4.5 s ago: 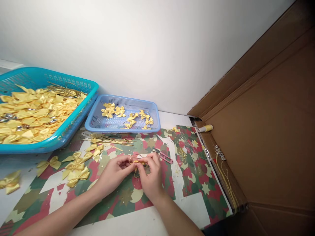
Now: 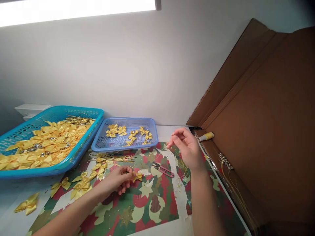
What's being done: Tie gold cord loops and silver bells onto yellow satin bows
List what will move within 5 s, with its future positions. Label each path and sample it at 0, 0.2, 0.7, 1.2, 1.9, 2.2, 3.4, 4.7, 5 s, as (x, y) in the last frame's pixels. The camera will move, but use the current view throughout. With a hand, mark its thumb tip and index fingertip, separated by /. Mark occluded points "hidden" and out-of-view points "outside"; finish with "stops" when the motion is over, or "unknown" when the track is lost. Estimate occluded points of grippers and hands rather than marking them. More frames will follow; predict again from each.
yellow satin bow with silver bell: (137, 176) (138, 174) (140, 168) (144, 171) (146, 169) (145, 169) (140, 170) (141, 163) (140, 161)
thin gold cord: (154, 159) (151, 155) (146, 150) (148, 155) (145, 154) (147, 153) (148, 151) (146, 152) (150, 151)
left hand: (138, 174)/(130, 176) (137, 165)/(134, 159) (135, 133)/(136, 142) (152, 157)/(153, 162) (147, 152)/(146, 165) (144, 153)/(143, 166) (145, 152)/(141, 161) (147, 153)/(146, 161) (145, 156)/(145, 161)
right hand: (173, 135)/(173, 138) (166, 137)/(166, 140) (151, 144)/(153, 146) (145, 148)/(145, 148) (148, 155)/(150, 158) (151, 148)/(153, 151) (151, 149)/(150, 149) (147, 151)/(147, 150) (153, 147)/(154, 148)

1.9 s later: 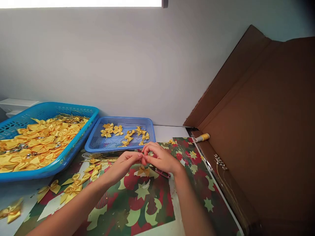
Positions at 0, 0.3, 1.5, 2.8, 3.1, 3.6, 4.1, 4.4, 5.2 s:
yellow satin bow with silver bell: (143, 170) (142, 171) (136, 171) (137, 164) (137, 162) (133, 158) (133, 158) hidden hidden
thin gold cord: (143, 155) (145, 154) (146, 151) (143, 153) (147, 152) (145, 151) (146, 149) (146, 150) (152, 147)
left hand: (144, 153)/(144, 166) (141, 154)/(140, 167) (143, 153)/(138, 162) (144, 154)/(143, 162) (142, 157)/(141, 162) (133, 157)/(133, 157) (143, 156)/(142, 158) (141, 155)/(140, 158) (138, 156)/(138, 159)
right hand: (145, 156)/(147, 159) (149, 149)/(151, 153) (148, 150)/(148, 150) (144, 152)/(144, 151) (151, 147)/(151, 148) (153, 145)/(152, 146) (148, 144)/(148, 145) (150, 144)/(149, 145) (166, 136)/(166, 137)

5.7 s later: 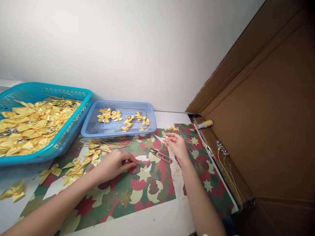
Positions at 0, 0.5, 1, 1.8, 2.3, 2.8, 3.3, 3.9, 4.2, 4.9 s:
thin gold cord: (154, 157) (135, 160) (134, 166) (135, 161) (135, 159) (136, 158) (135, 159) (136, 158) (137, 158) (134, 159)
left hand: (137, 162)/(136, 168) (129, 159)/(134, 160) (130, 163)/(133, 163) (135, 161)/(134, 165) (134, 158)/(131, 162) (135, 157)/(134, 160) (134, 156)/(136, 155) (132, 157)/(132, 157) (132, 158)/(133, 157) (137, 155)/(135, 159)
right hand: (164, 138)/(164, 136) (138, 164)/(137, 161) (137, 168)/(136, 171) (137, 162)/(136, 166) (140, 160)/(139, 163) (140, 158)/(139, 162) (141, 158)/(140, 162) (142, 157)/(141, 161) (143, 156)/(142, 160) (135, 165)/(135, 163)

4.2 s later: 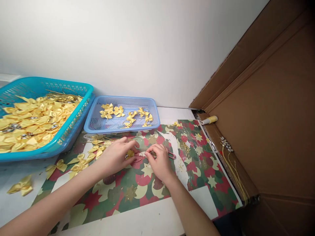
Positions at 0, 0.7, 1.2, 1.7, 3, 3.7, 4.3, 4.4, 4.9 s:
yellow satin bow with silver bell: (130, 154) (127, 160) (127, 160) (126, 160) (129, 168) stops
thin gold cord: (140, 154) (137, 155) (136, 153) (135, 153) (133, 156) hidden hidden hidden (132, 157)
left hand: (135, 154)/(136, 153) (141, 151)/(138, 155) (142, 149)/(139, 152) (140, 148)/(139, 152) (138, 154)/(134, 159) stops
right hand: (146, 152)/(146, 156) (138, 161)/(138, 159) (132, 150)/(134, 157) (131, 150)/(134, 156) (130, 161)/(133, 164) (131, 163)/(135, 167) (131, 164)/(132, 167) (131, 165)/(132, 167) (134, 160)/(134, 165)

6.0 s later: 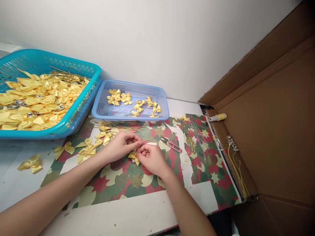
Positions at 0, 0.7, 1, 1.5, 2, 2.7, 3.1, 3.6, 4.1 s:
left hand: (144, 143)/(142, 147) (144, 144)/(141, 147) (144, 144)/(141, 147) (144, 143)/(141, 147) (136, 151)/(135, 151) (134, 150)/(132, 155) stops

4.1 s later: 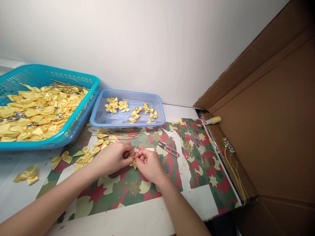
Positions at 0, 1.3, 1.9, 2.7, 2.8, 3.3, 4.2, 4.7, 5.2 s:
left hand: (131, 157)/(129, 161) (131, 157)/(129, 161) (131, 158)/(129, 161) (133, 156)/(136, 149) (134, 157)/(137, 151) (137, 156)/(137, 150) (134, 157)/(137, 149) (135, 154)/(136, 149) (137, 155)/(137, 149)
right hand: (137, 161)/(135, 162) (136, 161)/(136, 161) (136, 154)/(135, 158) stops

